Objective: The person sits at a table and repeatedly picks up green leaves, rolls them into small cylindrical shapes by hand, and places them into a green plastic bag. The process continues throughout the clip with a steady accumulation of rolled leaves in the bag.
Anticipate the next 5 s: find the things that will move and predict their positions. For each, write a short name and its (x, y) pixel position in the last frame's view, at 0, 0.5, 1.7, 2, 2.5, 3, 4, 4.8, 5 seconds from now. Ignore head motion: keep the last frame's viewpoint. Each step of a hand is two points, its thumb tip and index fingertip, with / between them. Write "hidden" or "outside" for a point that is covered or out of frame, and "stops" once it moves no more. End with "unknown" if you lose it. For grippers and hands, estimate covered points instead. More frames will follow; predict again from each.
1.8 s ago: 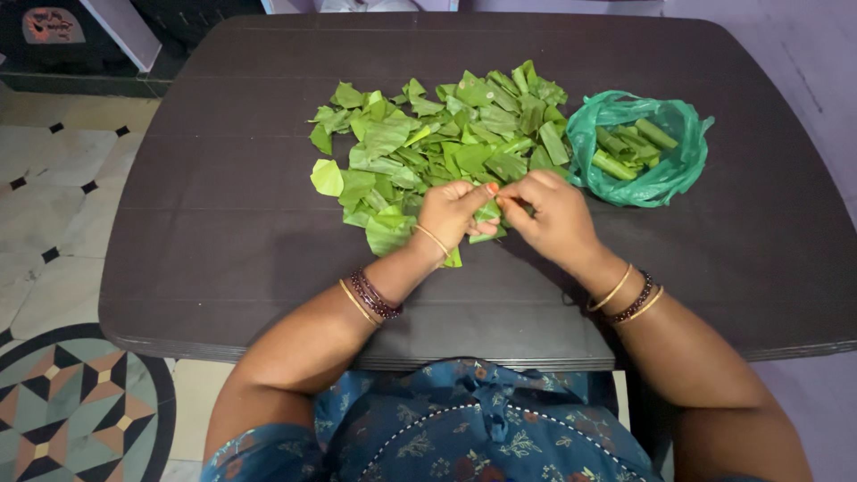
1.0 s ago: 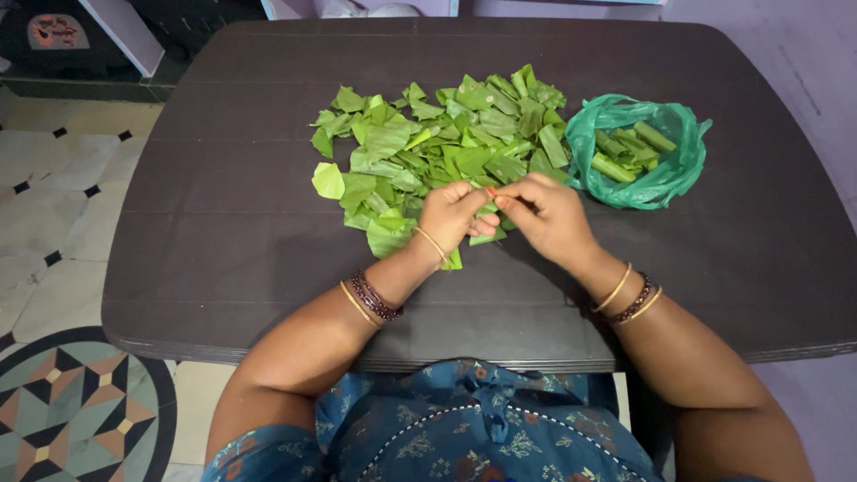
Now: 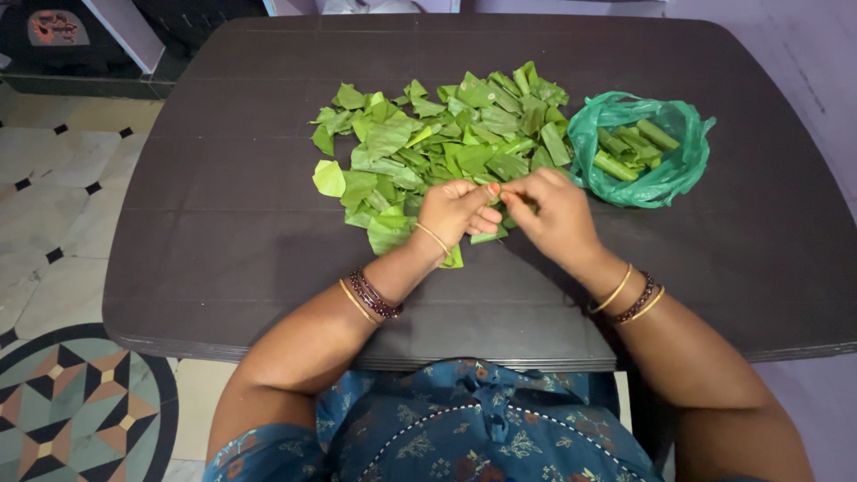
green leaf: hidden hidden hidden hidden (483, 193) (483, 212) (476, 205) stops
left hand: (489, 187)/(493, 202) (489, 192)/(492, 205) (483, 190)/(492, 187) (477, 186)/(483, 180) (501, 199)/(490, 167) (489, 186)/(477, 205) (478, 181)/(483, 183) (482, 176)/(476, 196) (476, 178)/(478, 190)
right hand: (508, 199)/(510, 188) (505, 196)/(504, 192) (619, 137)/(621, 137) (567, 167)/(554, 157) (508, 194)/(498, 181) (499, 186)/(503, 179) (491, 183)/(488, 181) stops

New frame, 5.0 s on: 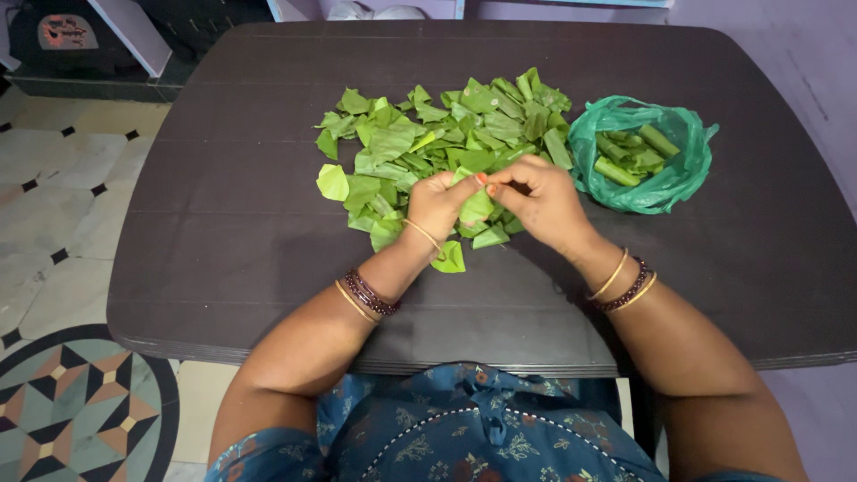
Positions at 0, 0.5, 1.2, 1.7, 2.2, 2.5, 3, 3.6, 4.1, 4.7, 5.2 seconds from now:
green leaf: (475, 202) (478, 198) (478, 195) (481, 192) (484, 185) (481, 182) (481, 176) hidden hidden hidden hidden
green leaf: (553, 172) (553, 172) (553, 172) (553, 172) (553, 172) (553, 172) (553, 172) (553, 172) (553, 172) (540, 173) (492, 177)
left hand: (477, 180)/(478, 192) (481, 175)/(480, 192) (477, 174)/(478, 193) (477, 174)/(479, 195) (478, 173)/(479, 191) (473, 174)/(476, 187) (474, 181)/(482, 186) (479, 187)/(488, 186) (474, 186)/(485, 183) (471, 184)/(481, 183) (494, 201)/(479, 145)
right hand: (493, 189)/(491, 183) (495, 184)/(493, 181) (496, 190)/(497, 182) (493, 186)/(493, 182) (496, 181)/(493, 178) (496, 190)/(491, 179) (494, 190)/(497, 181) (601, 132)/(598, 133) (624, 159)/(623, 154) (549, 169)/(542, 159) (513, 178)/(512, 182)

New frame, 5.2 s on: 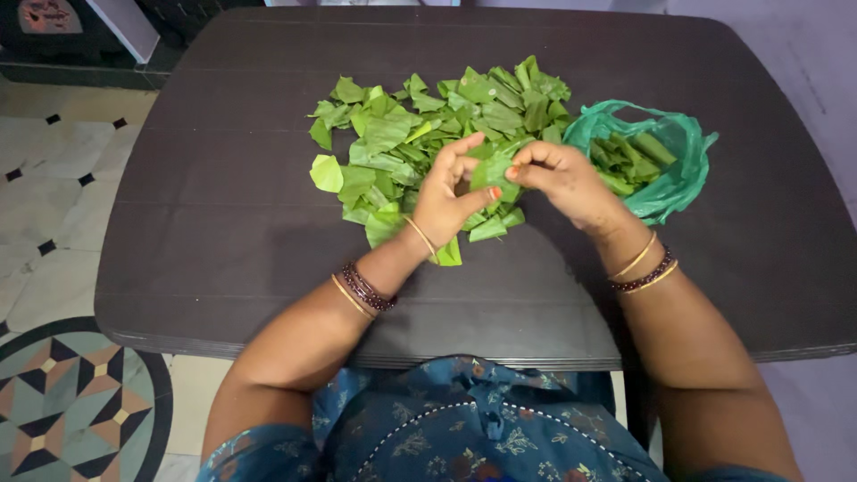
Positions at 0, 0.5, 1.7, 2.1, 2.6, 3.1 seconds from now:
green leaf: (494, 171) (495, 190) (483, 189) stops
left hand: (496, 195)/(481, 138) (503, 197)/(501, 190) (487, 180)/(489, 180) (483, 172)/(484, 179) stops
right hand: (515, 173)/(515, 176) (505, 175)/(498, 166) (501, 177)/(493, 170) (493, 180)/(497, 175) (493, 178)/(489, 173) (490, 184)/(488, 176)

